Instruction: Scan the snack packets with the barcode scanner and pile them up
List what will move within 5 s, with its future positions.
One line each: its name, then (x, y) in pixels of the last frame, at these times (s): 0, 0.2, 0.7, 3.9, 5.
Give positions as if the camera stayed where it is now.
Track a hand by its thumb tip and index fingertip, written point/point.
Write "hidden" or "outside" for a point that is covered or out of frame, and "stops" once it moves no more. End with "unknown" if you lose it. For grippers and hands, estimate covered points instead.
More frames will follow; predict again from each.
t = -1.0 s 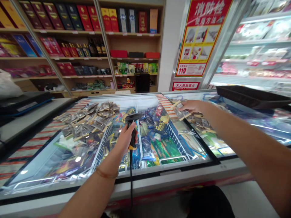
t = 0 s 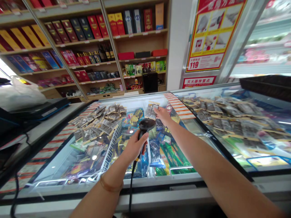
black and yellow barcode scanner: (145, 132) (145, 132) (144, 132) (139, 126) (145, 127)
left hand: (149, 133)/(145, 138) (151, 134)/(147, 139) (150, 132)/(146, 136) (144, 123)/(142, 130) (150, 128)/(147, 133)

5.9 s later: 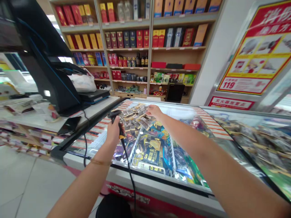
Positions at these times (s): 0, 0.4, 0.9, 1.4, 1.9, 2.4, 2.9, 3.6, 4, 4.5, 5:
black and yellow barcode scanner: (118, 121) (142, 121) (185, 128) (185, 130) (183, 130) (182, 132) (185, 132) (182, 130) (140, 121) (125, 127) (168, 126)
clear snack packet with gold edges: hidden hidden hidden hidden (215, 117) (185, 117) (187, 117) (188, 119) (167, 113) (147, 109) hidden
left hand: (120, 115)/(119, 121) (143, 115)/(143, 120) (193, 125)/(186, 129) (192, 128)/(184, 131) (191, 129)/(183, 133) (190, 132)/(183, 135) (193, 134)/(185, 137) (189, 129)/(181, 133) (145, 116)/(142, 122) (129, 120)/(128, 127) (172, 119)/(168, 125)
right hand: (145, 109)/(148, 107) (176, 115)/(177, 113) (264, 140)/(268, 143) unknown

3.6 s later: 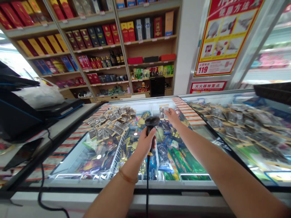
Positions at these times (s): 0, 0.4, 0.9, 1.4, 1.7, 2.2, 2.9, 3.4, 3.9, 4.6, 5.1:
black and yellow barcode scanner: (151, 129) (104, 131) (86, 142) (135, 128) (151, 127) (150, 131) (153, 132) (156, 132) (156, 134) (95, 139) (102, 139)
clear snack packet with gold edges: (164, 113) (141, 112) (121, 111) hidden hidden hidden hidden hidden hidden hidden hidden
clear snack packet with gold edges: hidden hidden hidden hidden hidden hidden (163, 113) (164, 113) (163, 115) (123, 109) (123, 111)
left hand: (157, 127)/(153, 132) (106, 124)/(108, 131) (88, 133)/(91, 140) (138, 121)/(137, 127) (157, 123)/(153, 128) (157, 129)/(153, 132) (160, 131)/(155, 136) (162, 134)/(158, 138) (163, 134)/(158, 138) (97, 132)/(100, 139) (105, 133)/(106, 139)
right hand: (163, 111)/(163, 111) (140, 111)/(142, 109) (122, 108)/(122, 108) (185, 113)/(183, 113) (224, 119)/(229, 123) unknown

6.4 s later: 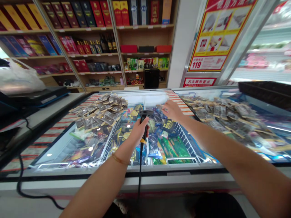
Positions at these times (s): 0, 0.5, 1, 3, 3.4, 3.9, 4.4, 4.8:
black and yellow barcode scanner: (145, 122) (139, 117) (145, 118) (68, 132) (115, 119) (150, 122) (145, 122) (147, 122)
clear snack packet with gold edges: (161, 109) (149, 112) (156, 104) hidden hidden hidden hidden hidden
clear snack packet with gold edges: hidden hidden hidden hidden hidden (212, 121) (193, 108) (158, 103)
left hand: (151, 115)/(147, 122) (144, 111)/(141, 118) (152, 115)/(147, 121) (69, 122)/(74, 131) (115, 113)/(117, 120) (157, 117)/(152, 122) (152, 116)/(147, 123) (154, 118)/(149, 124)
right hand: (162, 110)/(162, 111) (147, 115)/(153, 111) (155, 107)/(156, 104) unknown

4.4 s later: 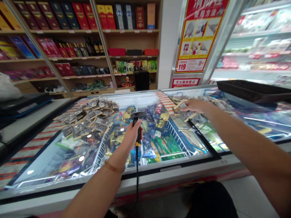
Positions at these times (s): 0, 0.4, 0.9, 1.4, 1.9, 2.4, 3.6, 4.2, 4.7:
black and yellow barcode scanner: (137, 124) (139, 124) (140, 123) (140, 123) (142, 122) (144, 122) (60, 135) (132, 117) (134, 123)
clear snack packet with gold edges: (181, 107) (148, 104) (159, 104) (154, 104) (149, 105) (149, 105) (99, 105) hidden hidden
clear snack packet with gold edges: hidden (176, 106) (176, 106) (176, 106) (176, 106) (176, 106) (176, 106) (176, 106) (182, 110)
left hand: (143, 118)/(139, 125) (145, 119)/(141, 125) (147, 121)/(143, 126) (146, 121)/(143, 127) (147, 123)/(144, 127) (148, 123)/(145, 127) (61, 128)/(66, 135) (135, 110)/(134, 117) (139, 119)/(136, 126)
right hand: (178, 109)/(183, 109) (148, 101)/(149, 102) (154, 102)/(154, 104) unknown

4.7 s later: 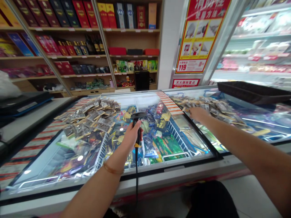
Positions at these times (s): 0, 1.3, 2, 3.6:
black and yellow barcode scanner: (138, 124) (145, 124) (143, 123) (134, 118)
clear snack packet with gold edges: (187, 111) (153, 104) (154, 104) hidden
left hand: (143, 119)/(139, 126) (151, 125)/(146, 129) (148, 123)/(144, 128) (139, 111)/(137, 119)
right hand: (191, 115)/(190, 112) (150, 103)/(153, 105) (152, 103)/(153, 103) (178, 108)/(176, 107)

